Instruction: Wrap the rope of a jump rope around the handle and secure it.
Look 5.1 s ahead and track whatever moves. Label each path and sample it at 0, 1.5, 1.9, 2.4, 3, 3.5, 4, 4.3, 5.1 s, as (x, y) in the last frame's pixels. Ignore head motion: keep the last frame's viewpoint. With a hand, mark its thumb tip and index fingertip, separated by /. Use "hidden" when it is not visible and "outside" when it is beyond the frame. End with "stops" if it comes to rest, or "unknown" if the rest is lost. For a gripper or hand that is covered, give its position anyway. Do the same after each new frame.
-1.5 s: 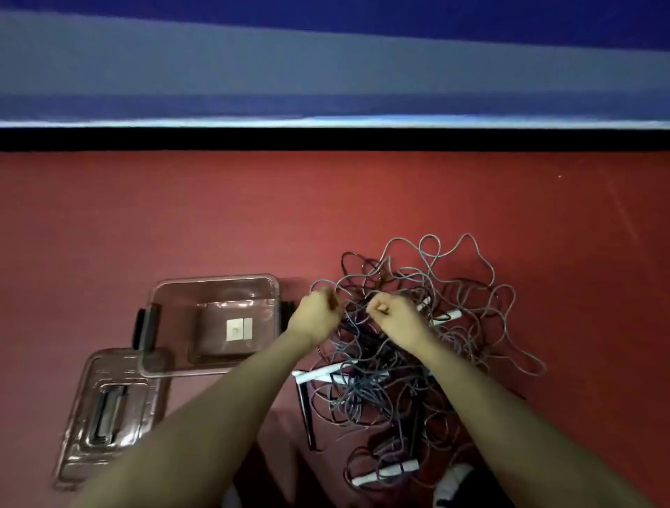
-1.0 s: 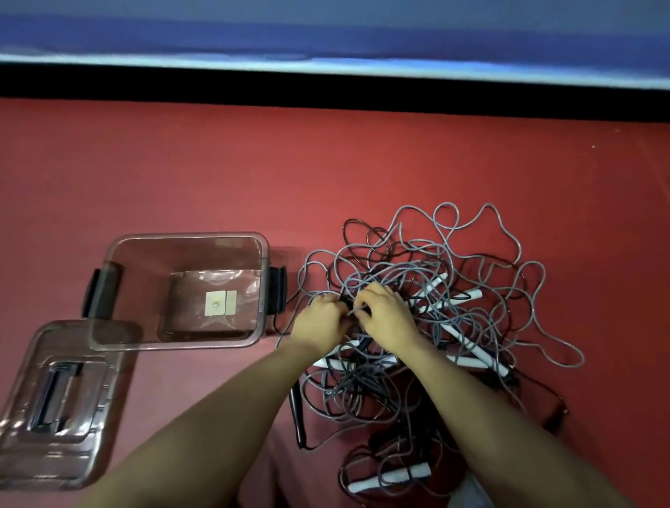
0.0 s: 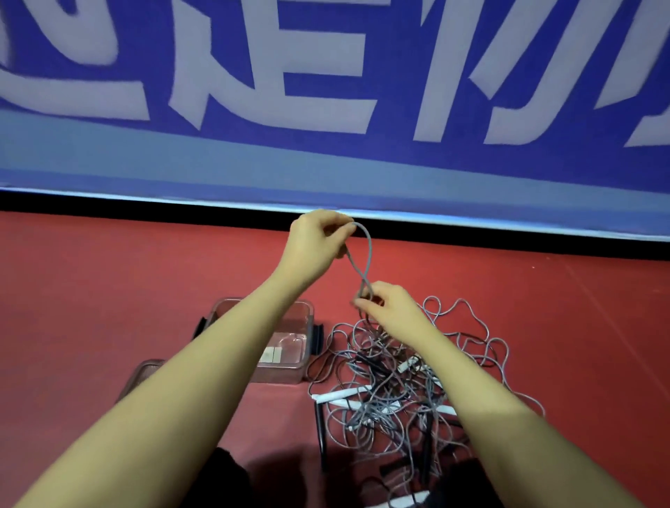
gray jump rope with black handles: (364, 288) (348, 288) (344, 283) (345, 281) (339, 277) (351, 282) (341, 277) (348, 284) (329, 287)
left hand: (353, 223)/(354, 220) (357, 282)/(356, 289) (334, 238)/(337, 254) (345, 287)/(352, 285) (333, 233)/(336, 245) (355, 274)/(349, 283) (333, 231)/(337, 246) (344, 286)/(351, 277) (331, 245)/(336, 246)
right hand: (353, 300)/(355, 307) (370, 234)/(361, 242) (341, 286)/(342, 297) (361, 247)/(352, 254) (334, 288)/(336, 295) (368, 231)/(362, 237) (332, 291)/(338, 299) (356, 243)/(349, 249) (335, 265)/(341, 280)

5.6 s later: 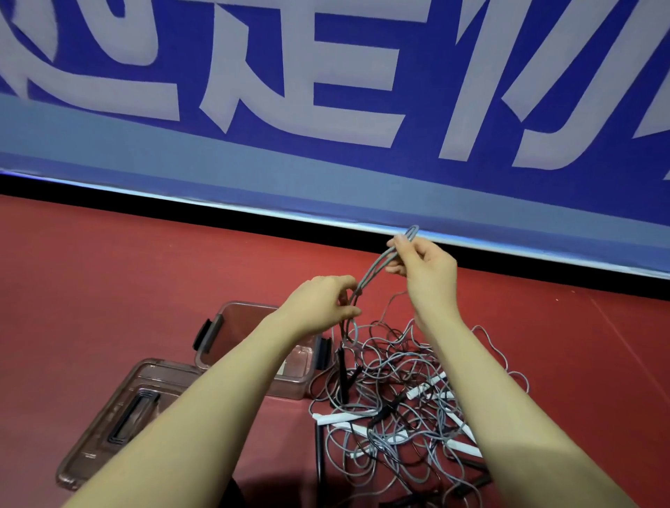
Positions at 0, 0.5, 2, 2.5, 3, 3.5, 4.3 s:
gray jump rope with black handles: (351, 306) (358, 297) (346, 297) (349, 293) (358, 287) (374, 284) (355, 288)
left hand: (362, 307)/(362, 291) (365, 270)/(353, 283) (340, 215)/(329, 235) (337, 220)/(345, 229) (366, 268)/(368, 267) (374, 280)/(373, 284) (363, 285)/(361, 281)
right hand: (399, 235)/(387, 247) (424, 222)/(400, 228) (365, 295)/(358, 276) (353, 284)/(351, 295) (384, 245)/(373, 257) (426, 224)/(407, 232) (399, 243)/(389, 246)

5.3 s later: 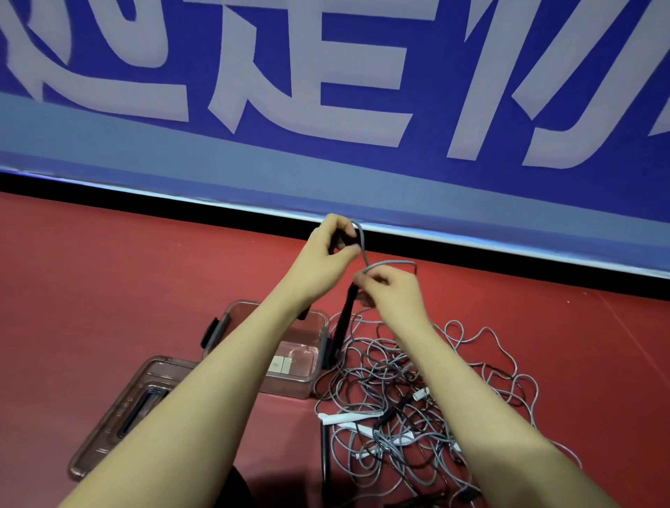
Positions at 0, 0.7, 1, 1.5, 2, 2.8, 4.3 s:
gray jump rope with black handles: (353, 283) (356, 270) (357, 267) (355, 260) (331, 255) (344, 262) (353, 282)
left hand: (357, 245)/(360, 237) (347, 266)/(346, 262) (343, 273)/(348, 262) (356, 258)/(349, 270) (350, 242)/(336, 248) (340, 217)/(343, 232) (331, 294)/(324, 281)
right hand: (353, 278)/(353, 286) (376, 259)/(363, 260) (370, 259)/(368, 269) (372, 243)/(369, 257) (371, 245)/(367, 289) (394, 247)/(379, 288) (388, 264)/(381, 265)

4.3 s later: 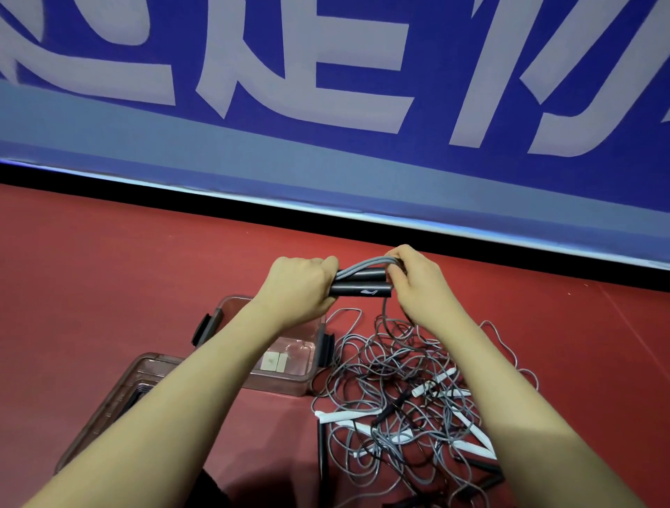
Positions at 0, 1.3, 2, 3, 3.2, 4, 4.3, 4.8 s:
gray jump rope with black handles: (351, 281) (365, 277) (332, 263) (354, 253) (343, 247) (359, 309) (357, 263) (332, 255)
left hand: (327, 293)/(320, 280) (344, 272)/(340, 266) (304, 269)/(303, 265) (327, 254)/(326, 253) (320, 255)/(317, 252) (342, 287)/(335, 295) (331, 262)/(326, 263) (300, 267)/(302, 260)
right hand: (389, 262)/(381, 263) (389, 271)/(387, 269) (372, 278)/(374, 287) (353, 268)/(374, 280) (343, 283)/(364, 292) (367, 265)/(390, 265) (372, 273)/(371, 274) (338, 298)/(349, 307)

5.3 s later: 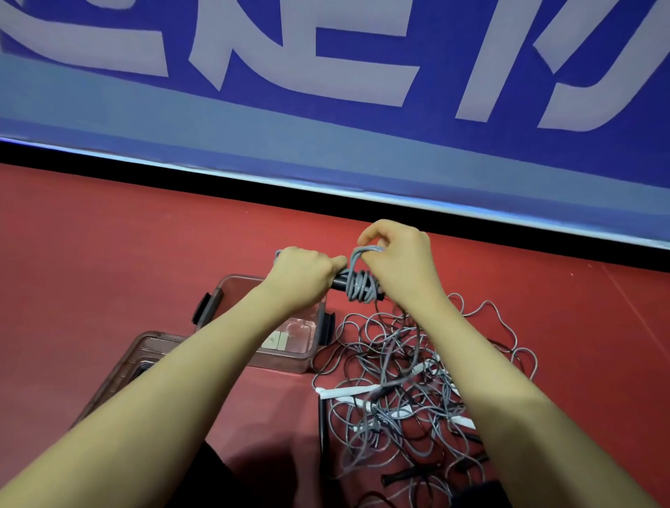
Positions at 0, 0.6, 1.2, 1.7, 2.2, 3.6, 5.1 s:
gray jump rope with black handles: (352, 283) (352, 231) (329, 247) (360, 299) (349, 222) (340, 294) (356, 295)
left hand: (330, 264)/(336, 259) (340, 232)/(326, 226) (298, 250)/(295, 245) (341, 285)/(329, 285) (343, 225)/(330, 209) (336, 245)/(322, 256) (319, 292)/(316, 276)
right hand: (373, 250)/(358, 246) (352, 253)/(362, 261) (350, 255)/(338, 255) (364, 239)/(388, 254) (349, 245)/(361, 249) (359, 253)/(378, 267) (357, 250)/(369, 264)

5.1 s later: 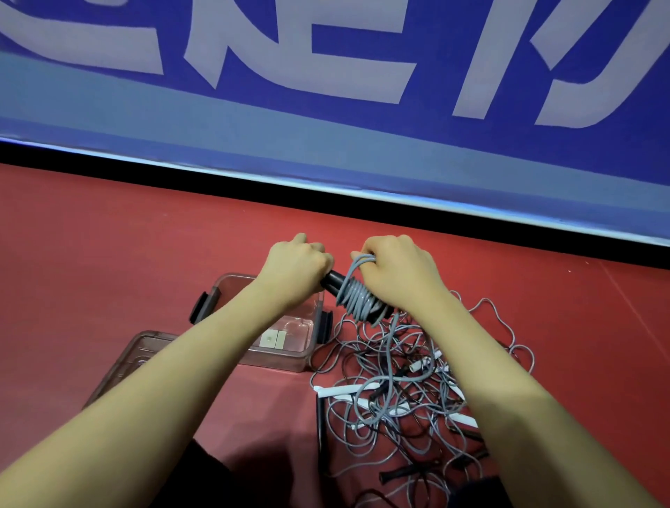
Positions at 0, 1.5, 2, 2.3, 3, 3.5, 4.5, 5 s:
gray jump rope with black handles: (352, 293) (327, 253) (350, 296) (350, 295) (336, 308) (348, 251) (329, 279) (338, 297)
left hand: (315, 291)/(312, 275) (290, 253)/(287, 250) (297, 298)/(305, 287) (311, 275)/(310, 277) (317, 272)/(307, 280) (345, 260)/(337, 260) (304, 268)/(303, 263) (308, 285)/(303, 282)
right hand: (353, 248)/(365, 262) (349, 258)/(344, 258) (373, 239)/(360, 226) (362, 233)/(366, 228) (376, 234)/(379, 243) (377, 235)/(384, 240) (328, 262)/(333, 250) (333, 264)/(345, 268)

